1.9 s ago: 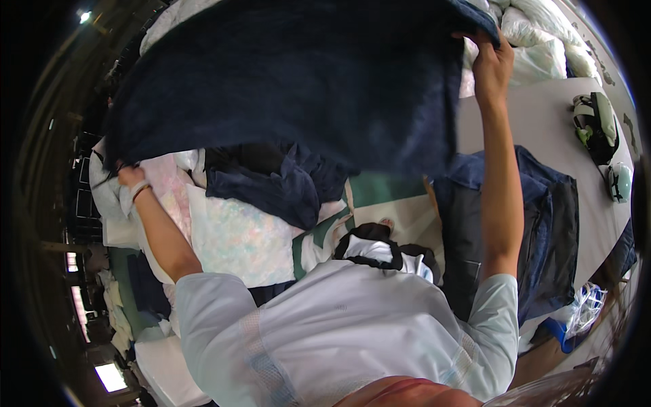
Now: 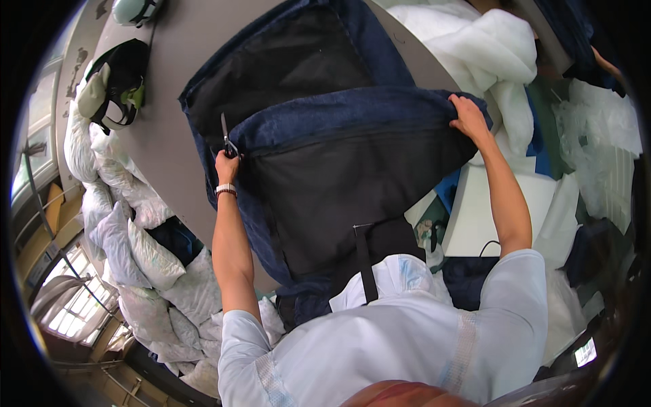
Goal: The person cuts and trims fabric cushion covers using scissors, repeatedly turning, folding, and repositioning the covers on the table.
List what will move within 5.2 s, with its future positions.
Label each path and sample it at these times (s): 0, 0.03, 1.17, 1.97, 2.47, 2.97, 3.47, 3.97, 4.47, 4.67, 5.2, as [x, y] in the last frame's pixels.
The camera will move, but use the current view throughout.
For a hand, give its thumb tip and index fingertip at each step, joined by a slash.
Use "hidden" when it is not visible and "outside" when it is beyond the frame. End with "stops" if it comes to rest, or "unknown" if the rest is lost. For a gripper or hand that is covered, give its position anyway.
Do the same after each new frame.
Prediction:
black-handled scissors: [228, 144] [232, 141] [147, 357] [287, 246] [240, 188] [262, 215] [262, 251] [242, 274] [245, 269] [257, 267] [273, 270]
navy and black cushion cover: [341, 183] [343, 179] [169, 294] [313, 165] [319, 172] [305, 165] [288, 195] [304, 197] [330, 172] [322, 182] [319, 192]
left hand: [243, 152]/[228, 150] [242, 152]/[229, 149] [144, 343]/[141, 345] [299, 241]/[294, 242] [251, 196]/[244, 200] [271, 212]/[268, 219] [270, 245]/[269, 251] [253, 266]/[249, 268] [257, 267]/[254, 273] [267, 266]/[262, 271] [282, 264]/[280, 272]

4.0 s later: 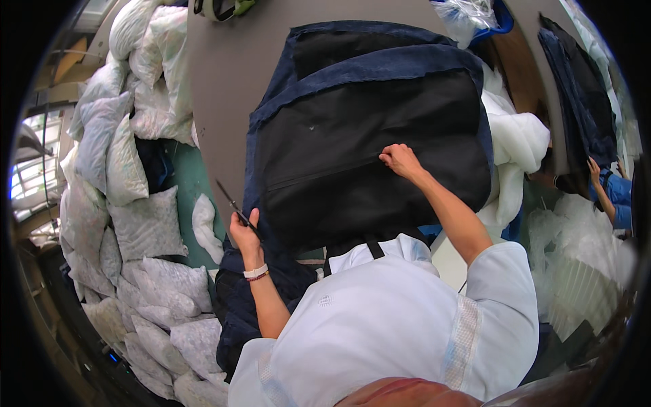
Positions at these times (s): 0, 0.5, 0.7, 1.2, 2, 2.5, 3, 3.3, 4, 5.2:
black-handled scissors: [238, 211] [236, 213] [251, 214] [261, 228] [253, 236] [236, 210] [248, 203] [252, 205] [251, 196] [239, 223]
navy and black cushion cover: [366, 153] [377, 148] [369, 150] [368, 156] [360, 168] [351, 168] [337, 168] [331, 175] [331, 175] [347, 174]
left hand: [255, 208]/[248, 209] [248, 217]/[241, 221] [261, 219]/[254, 221] [274, 226]/[266, 233] [267, 246]/[259, 239] [257, 214]/[248, 208] [271, 208]/[261, 200] [271, 211]/[260, 209] [268, 204]/[258, 201] [243, 227]/[230, 235]
right hand: [385, 153]/[387, 153] [461, 138]/[463, 138] [455, 136]/[459, 137] [450, 140]/[453, 138] [460, 141]/[464, 141] [430, 155]/[433, 156] [305, 203]/[313, 208] [305, 200]/[313, 204] [280, 204]/[289, 208] [257, 203]/[253, 204]

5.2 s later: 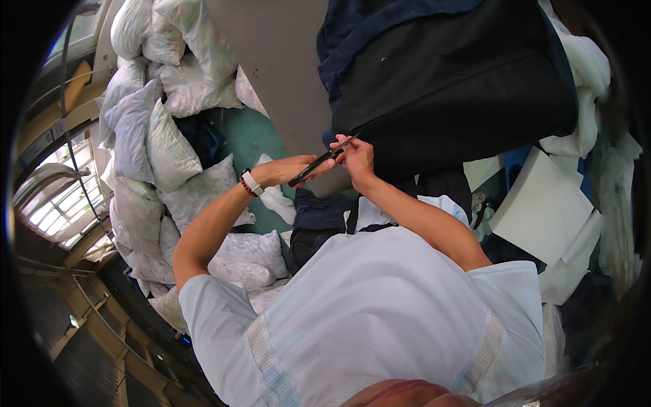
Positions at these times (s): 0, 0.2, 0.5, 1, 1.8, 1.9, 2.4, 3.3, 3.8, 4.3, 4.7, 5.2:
black-handled scissors: [325, 158] [321, 154] [319, 152] [320, 155] [330, 144] [328, 145] [335, 136] [356, 138] [367, 118] [371, 117] [395, 99] [475, 59]
navy and black cushion cover: [448, 86] [447, 87] [453, 86] [455, 88] [460, 95] [458, 97] [461, 101] [463, 86] [463, 95] [453, 97] [450, 99] [436, 98]
left hand: [333, 160]/[314, 176] [332, 155]/[310, 170] [335, 145]/[309, 168] [327, 161]/[319, 166] [324, 159]/[329, 156] [323, 160]/[330, 155] [331, 151]/[333, 150] [353, 153]/[351, 154] [366, 131]/[365, 135] [367, 130]/[366, 133] [393, 110]/[387, 116] [483, 58]/[471, 71]
right hand: [341, 134]/[335, 137] [338, 136]/[332, 136] [336, 139]/[330, 145] [332, 146]/[326, 150] [335, 147]/[334, 152] [335, 148]/[333, 153] [331, 143]/[329, 146] [341, 153]/[341, 158] [336, 153]/[338, 157] [329, 155]/[333, 158] [324, 156]/[331, 163] [317, 161]/[318, 159]

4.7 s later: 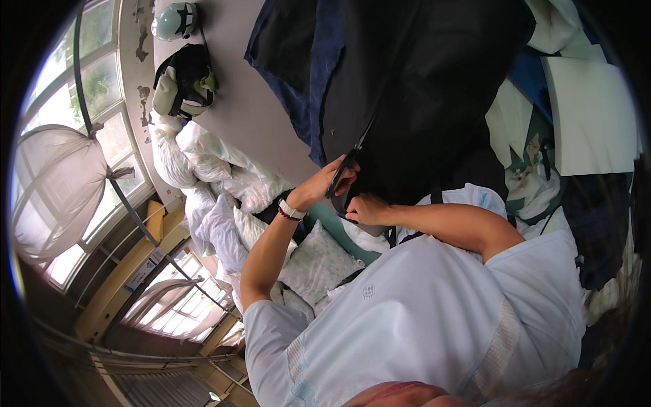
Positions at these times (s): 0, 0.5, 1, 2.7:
black-handled scissors: [351, 157] [370, 76] outside [295, 272]
navy and black cushion cover: [417, 97] [412, 100] [402, 88] [305, 51]
left hand: [352, 168]/[357, 171] [373, 69]/[379, 87] outside [317, 245]/[310, 252]
right hand: [348, 215]/[357, 216] [350, 218]/[352, 215] [360, 230]/[359, 229] unknown

